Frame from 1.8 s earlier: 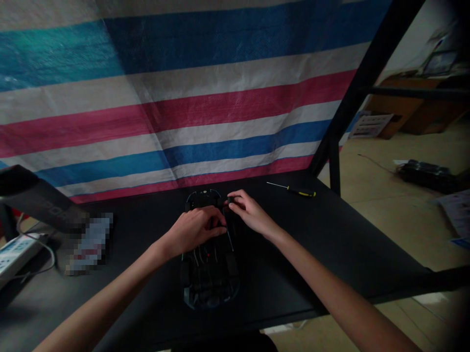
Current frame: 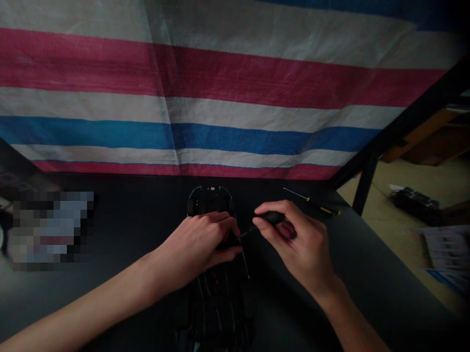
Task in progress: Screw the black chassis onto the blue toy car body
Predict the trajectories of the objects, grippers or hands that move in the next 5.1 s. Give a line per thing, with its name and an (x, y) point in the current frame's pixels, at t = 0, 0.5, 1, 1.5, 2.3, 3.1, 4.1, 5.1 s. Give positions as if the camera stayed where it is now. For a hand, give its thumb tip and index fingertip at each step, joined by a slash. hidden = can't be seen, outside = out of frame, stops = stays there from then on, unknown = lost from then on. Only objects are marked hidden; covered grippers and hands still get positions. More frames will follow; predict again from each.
right hand: (259, 221)/(256, 216) (264, 221)/(265, 228) (257, 227)/(249, 202) (256, 225)/(248, 211) (256, 224)/(254, 212) (256, 225)/(254, 210) (255, 225)/(251, 223) (258, 217)/(255, 207)

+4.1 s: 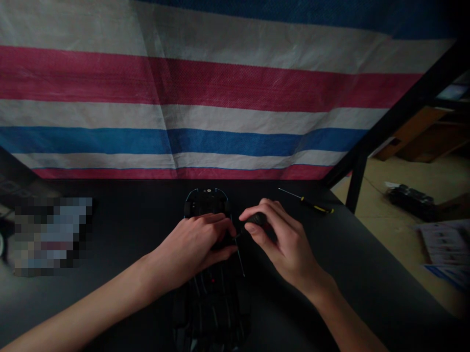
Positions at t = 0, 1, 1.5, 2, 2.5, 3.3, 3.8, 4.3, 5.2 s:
black and red screwdriver: (253, 222) (257, 216) (258, 223) (259, 221) (259, 223) (256, 224) (254, 220) (253, 211) (239, 208)
right hand: (248, 225)/(244, 223) (250, 217)/(247, 208) (255, 223)/(246, 217) (261, 225)/(249, 215) (255, 225)/(247, 220) (248, 224)/(246, 223) (252, 223)/(246, 219) (256, 220)/(249, 201) (241, 212)/(233, 201)

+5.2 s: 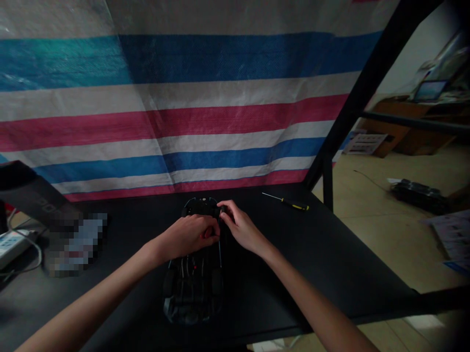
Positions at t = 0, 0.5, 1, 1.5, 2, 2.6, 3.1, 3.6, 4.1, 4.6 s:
black and red screwdriver: (222, 211) (221, 214) (221, 214) (222, 213) (224, 210) (226, 208) (236, 202) (241, 206) (242, 213) (173, 219)
left hand: (215, 239)/(216, 238) (214, 238)/(213, 242) (212, 240)/(211, 244) (217, 230)/(217, 235) (226, 235)/(223, 235) (229, 241)/(221, 238) (237, 235)/(229, 232) (209, 207)/(209, 201) (183, 231)/(190, 217) (181, 234)/(187, 220)
right hand: (223, 215)/(217, 207) (221, 216)/(216, 210) (219, 217)/(215, 210) (222, 216)/(217, 208) (225, 214)/(219, 205) (227, 212)/(222, 203) (236, 203)/(233, 195) (239, 202)/(237, 195) (237, 205)/(241, 202) (165, 226)/(168, 224)

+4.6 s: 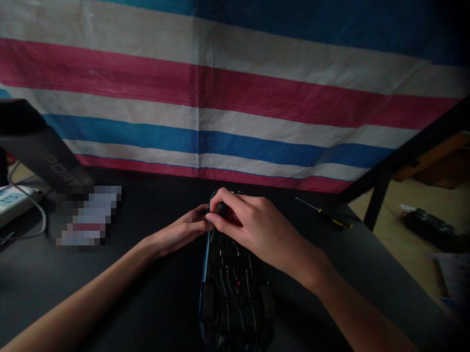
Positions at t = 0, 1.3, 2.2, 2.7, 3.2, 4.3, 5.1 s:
black and red screwdriver: (220, 211) (216, 219) (217, 229) (218, 222) (218, 221) (223, 227) (223, 227)
right hand: (210, 219)/(212, 216) (212, 223)/(205, 222) (211, 230)/(203, 225) (214, 224)/(206, 221) (214, 225)/(207, 218) (213, 225)/(203, 221) (212, 224)/(208, 223)

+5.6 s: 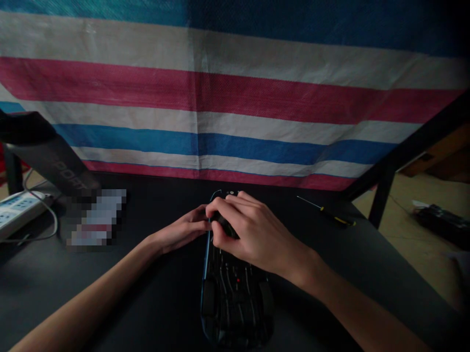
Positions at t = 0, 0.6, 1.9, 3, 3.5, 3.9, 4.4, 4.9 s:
right hand: (213, 223)/(212, 223) (214, 223)/(208, 218) (213, 222)/(209, 221) (212, 222)/(208, 217) (216, 219)/(209, 215) (217, 221)/(211, 217) (223, 226)/(214, 217) (224, 222)/(209, 216)

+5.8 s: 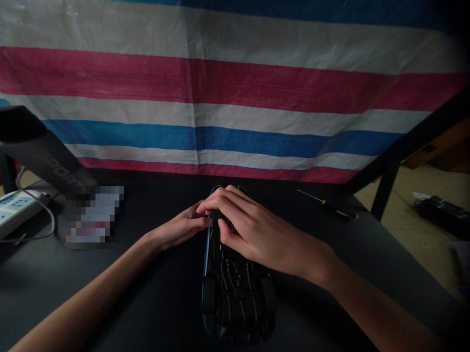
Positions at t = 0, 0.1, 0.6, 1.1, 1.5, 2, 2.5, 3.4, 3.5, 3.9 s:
right hand: (218, 222)/(201, 223) (214, 223)/(199, 218) (212, 221)/(203, 207) (214, 222)/(209, 216) (215, 224)/(203, 216) (213, 221)/(204, 215) (215, 218)/(210, 216) (215, 218)/(209, 212) (219, 222)/(207, 210) (214, 221)/(210, 217)

